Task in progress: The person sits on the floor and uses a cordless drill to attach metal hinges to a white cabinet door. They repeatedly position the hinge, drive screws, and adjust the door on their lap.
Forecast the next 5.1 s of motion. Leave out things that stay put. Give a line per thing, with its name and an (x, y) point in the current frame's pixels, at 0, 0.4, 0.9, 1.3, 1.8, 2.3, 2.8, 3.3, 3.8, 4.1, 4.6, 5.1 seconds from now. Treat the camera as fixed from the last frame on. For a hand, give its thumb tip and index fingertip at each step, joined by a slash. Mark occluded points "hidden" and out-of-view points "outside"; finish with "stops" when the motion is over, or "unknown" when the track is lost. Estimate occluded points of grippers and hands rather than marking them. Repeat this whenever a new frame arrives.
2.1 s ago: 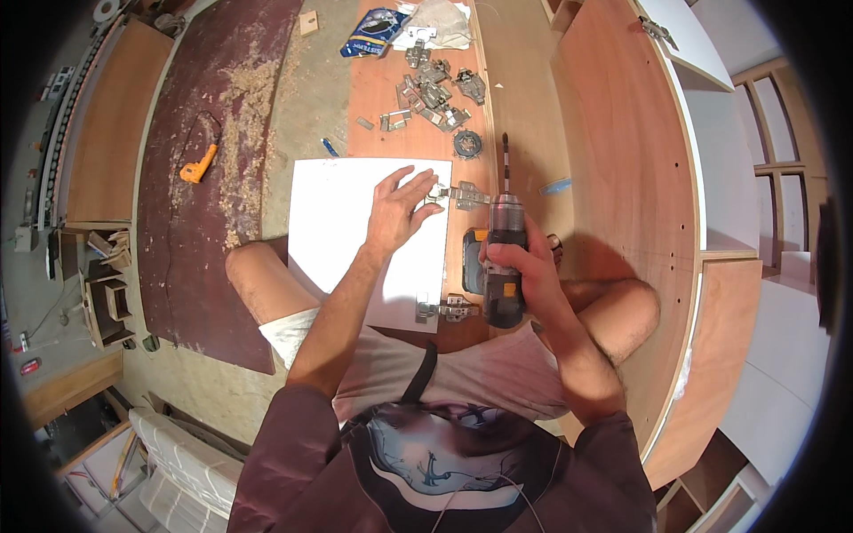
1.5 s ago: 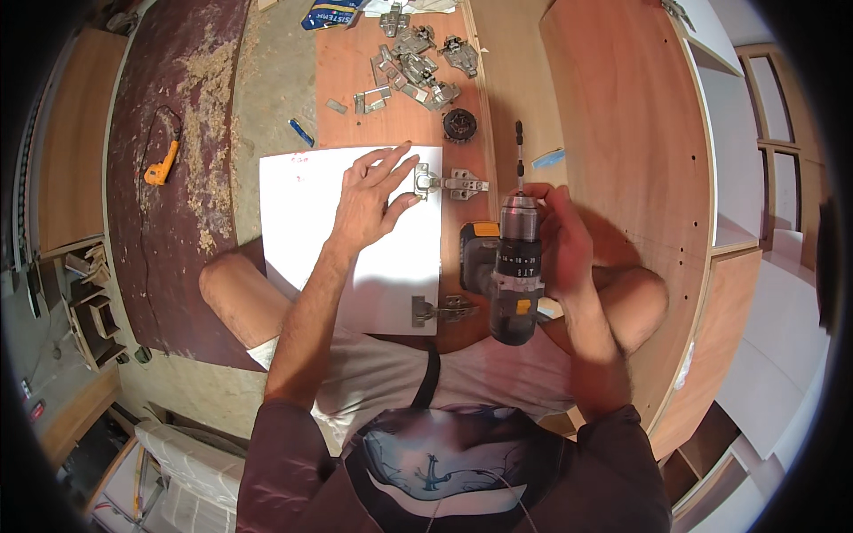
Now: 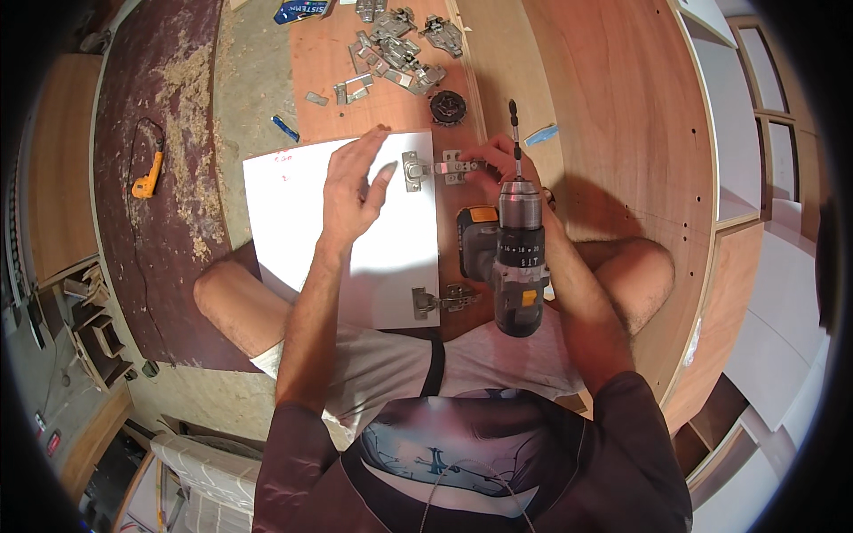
left hand: (395, 171)/(388, 136) (411, 192)/(406, 155) (410, 190)/(404, 153) (408, 188)/(405, 151) (410, 191)/(404, 151) (409, 192)/(404, 152) (387, 174)/(391, 135) (408, 192)/(403, 152) (408, 191)/(404, 153) (408, 192)/(400, 148) (374, 153)/(368, 126) (413, 87)/(412, 75)
right hand: (469, 176)/(462, 161) (474, 178)/(463, 165) (471, 169)/(471, 162) (469, 174)/(466, 155) (470, 177)/(458, 156) (472, 178)/(457, 159) (471, 179)/(457, 150) (474, 179)/(460, 158) (477, 181)/(467, 153) (476, 180)/(468, 152) (479, 179)/(469, 147) (516, 222)/(503, 190)

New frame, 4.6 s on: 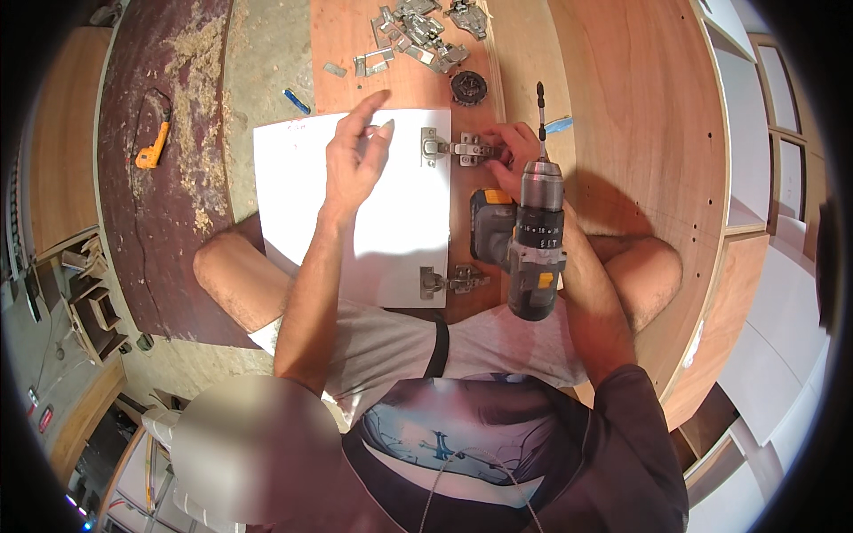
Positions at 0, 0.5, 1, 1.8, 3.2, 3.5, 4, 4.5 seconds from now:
grey and orange cordless drill: (534, 249) (534, 249) (513, 239) (519, 227) (522, 327) (545, 296) (564, 254) (557, 234)
small dark screw: hidden hidden hidden hidden (432, 213) (426, 196) (439, 194) (447, 176)
left hand: (390, 128)/(385, 101) (434, 66)/(434, 53) (437, 75)/(441, 75) (400, 93)/(401, 93) (417, 196)/(426, 191) (420, 189)/(432, 190) (445, 194)/(455, 190) (464, 184)/(471, 172)
right hand: (494, 163)/(486, 129) (530, 208)/(519, 175) (510, 264)/(477, 198) (495, 254)/(477, 213) (528, 338)/(533, 288) (540, 321)/(540, 280) (552, 298)/(553, 285) (550, 281)/(553, 241)

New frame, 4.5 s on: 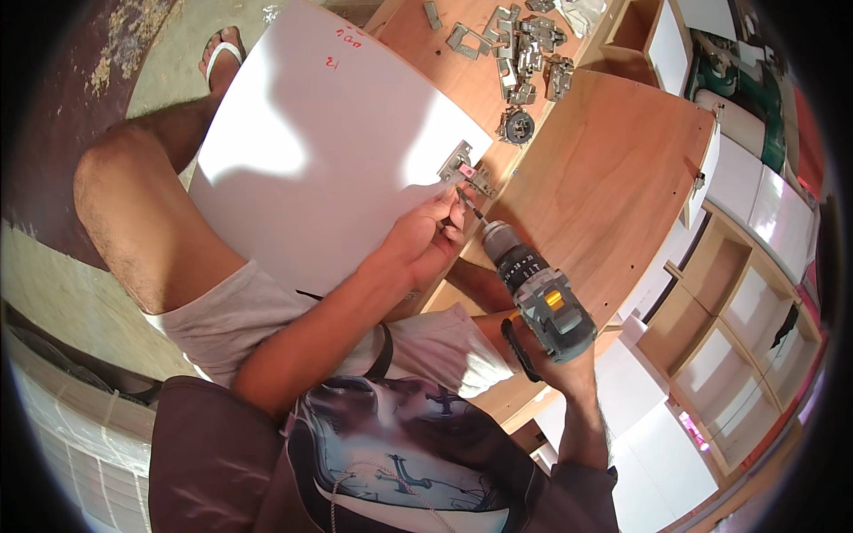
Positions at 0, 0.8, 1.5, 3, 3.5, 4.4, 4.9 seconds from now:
grey and orange cordless drill: (544, 298) (556, 277) (554, 282) (529, 260) (520, 252) (518, 271) (478, 384)
left hand: (449, 197)/(460, 190) (451, 194)/(462, 189) (444, 194)/(459, 191) (618, 315)/(612, 279) (609, 298)/(595, 284) (465, 241)/(437, 208) (384, 226)/(387, 230)
right hand: (513, 326)/(527, 297) (528, 310)/(538, 293) (527, 315)/(538, 295) (530, 326)/(539, 300) (532, 325)/(542, 297) (528, 317)/(535, 272) (467, 410)/(487, 370)

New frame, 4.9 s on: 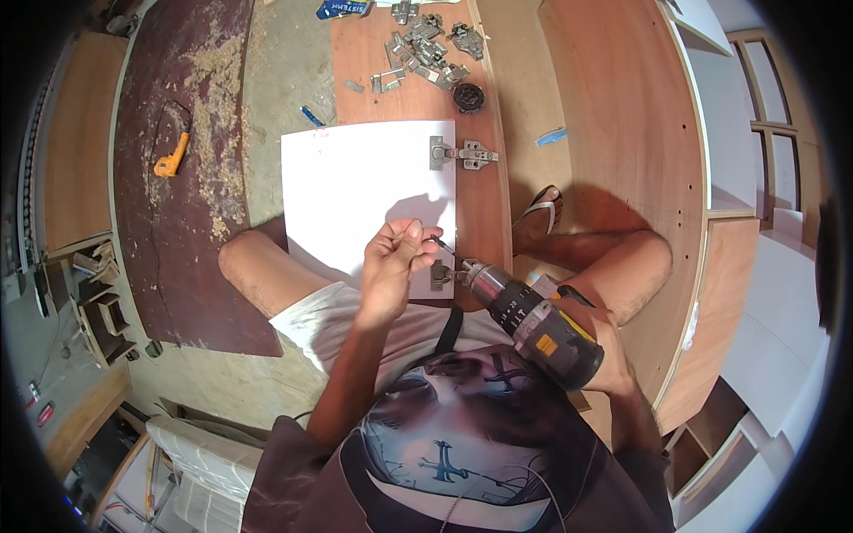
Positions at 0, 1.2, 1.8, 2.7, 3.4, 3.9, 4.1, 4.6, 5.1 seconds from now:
grey and orange cordless drill: (542, 329) (553, 198) (547, 142) (548, 130) (545, 122) (550, 123) stops
small dark screw: (432, 237) (464, 150) stops
left hand: (409, 227)/(417, 230) (462, 153)/(471, 149) stops
right hand: (534, 358)/(542, 309) (550, 241)/(548, 219) (554, 181)/(542, 149) (550, 176)/(549, 155) stops

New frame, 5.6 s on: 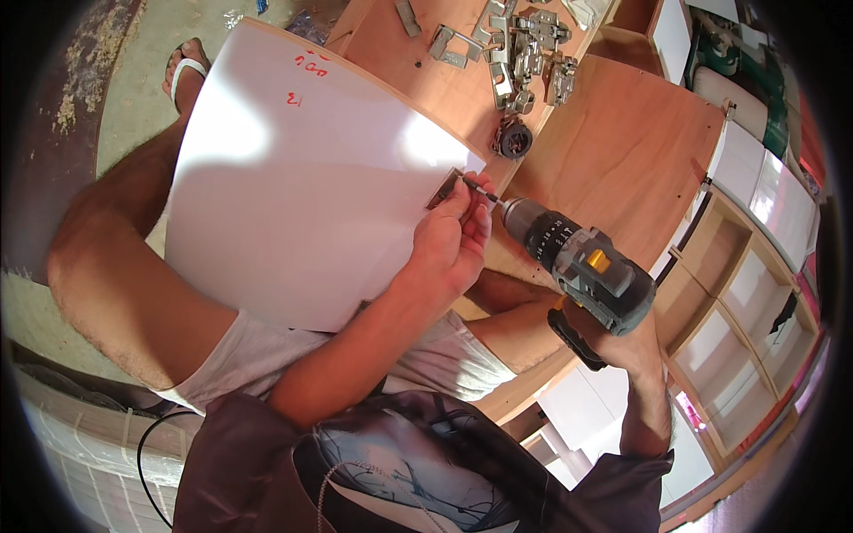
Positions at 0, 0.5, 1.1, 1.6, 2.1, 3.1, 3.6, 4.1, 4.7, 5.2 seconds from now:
grey and orange cordless drill: (590, 268) (584, 262) (585, 252) (576, 251) (594, 267) (597, 269) (600, 269) (599, 268) (600, 275) (600, 275)
left hand: (460, 179)/(474, 177) (464, 177)/(477, 173) (463, 177)/(477, 176) (485, 167)/(484, 136) (609, 337)/(622, 248) (610, 329)/(617, 247) (614, 327)/(618, 241) (613, 329)/(617, 244) (612, 331)/(615, 242) (611, 321)/(618, 247)
right hand: (569, 309)/(575, 293) (565, 306)/(570, 282) (566, 300)/(571, 262) (563, 296)/(564, 258) (559, 297)/(571, 248) (570, 301)/(580, 259) (579, 318)/(589, 275) (579, 316)/(589, 282) (625, 328)/(641, 247) (639, 358)/(670, 221)

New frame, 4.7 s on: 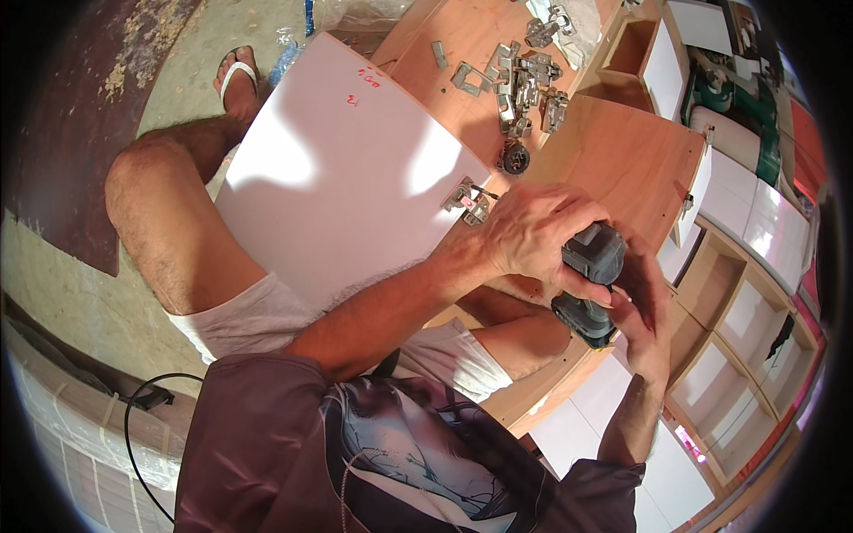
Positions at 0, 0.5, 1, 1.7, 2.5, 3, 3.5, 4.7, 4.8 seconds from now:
grey and orange cordless drill: (585, 253) (585, 253) (578, 249) (577, 281) (581, 273) (581, 274) (581, 274) (574, 275) (573, 270)
left hand: (601, 304)/(595, 223) (598, 296)/(597, 226) (588, 286)/(590, 225) (580, 331)/(590, 253) (590, 324)/(591, 239) (592, 321)/(593, 239) (588, 321)/(591, 239) (581, 322)/(583, 238) (581, 319)/(582, 234)
right hand: (611, 294)/(619, 231) (618, 283)/(634, 195) (567, 233)/(609, 121) (553, 337)/(555, 275) (548, 296)/(559, 273) (546, 300)/(558, 274) (545, 299)/(554, 273) stops

